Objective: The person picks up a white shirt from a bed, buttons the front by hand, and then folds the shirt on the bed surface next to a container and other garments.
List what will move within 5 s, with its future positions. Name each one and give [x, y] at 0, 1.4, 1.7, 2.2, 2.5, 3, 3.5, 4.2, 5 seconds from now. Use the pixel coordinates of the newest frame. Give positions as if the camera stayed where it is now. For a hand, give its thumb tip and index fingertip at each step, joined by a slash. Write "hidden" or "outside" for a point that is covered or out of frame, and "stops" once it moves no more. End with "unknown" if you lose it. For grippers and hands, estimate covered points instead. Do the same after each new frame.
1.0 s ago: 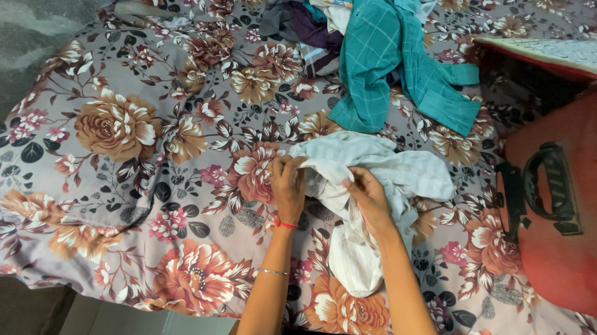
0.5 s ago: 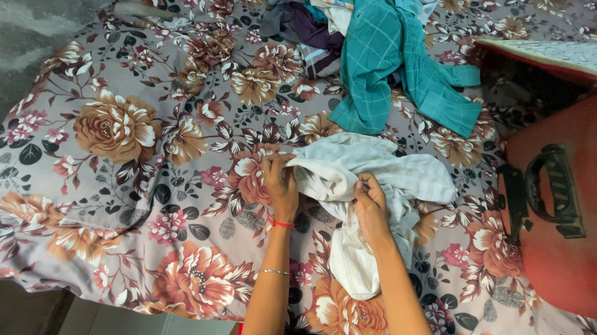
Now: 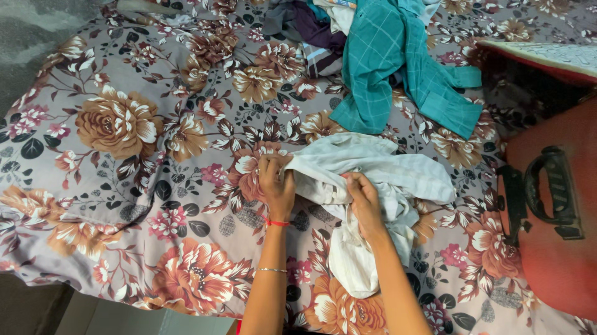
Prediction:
white striped shirt: [375, 191] [358, 197] [339, 199] [342, 197] [437, 103] [387, 154] [383, 150] [378, 168] [371, 160]
left hand: [291, 170]/[291, 158] [259, 149]/[259, 140] [253, 162]/[226, 157] [277, 122]/[274, 103] [278, 92]/[275, 77] [267, 193]/[268, 184] [280, 188]/[279, 184] [259, 178]/[251, 178] [286, 213]/[295, 202]
right hand: [347, 182]/[344, 177] [404, 193]/[399, 195] [389, 200]/[392, 195] [405, 207]/[416, 201] [555, 152]/[583, 142] [446, 207]/[455, 211] [482, 211]/[489, 214] [437, 238]/[466, 232] [436, 202]/[449, 197]

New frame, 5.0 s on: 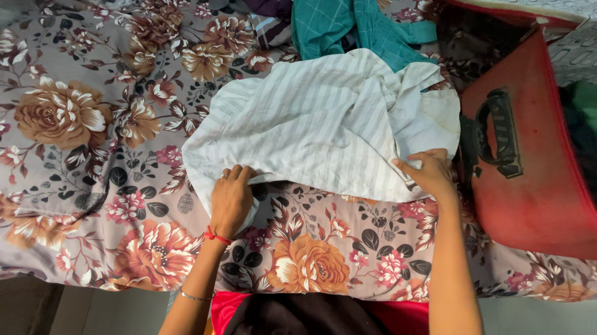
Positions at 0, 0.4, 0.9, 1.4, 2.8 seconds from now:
white striped shirt: [326, 128] [313, 135] [305, 132] [331, 137] [319, 15]
left hand: [243, 186]/[251, 175] [206, 197]/[212, 185] [217, 185]/[214, 174] [205, 176]/[193, 147] [158, 85]/[110, 32]
right hand: [396, 166]/[410, 161] [465, 122]/[458, 127] [408, 171]/[406, 178] [579, 158]/[594, 155] [484, 65]/[477, 41]

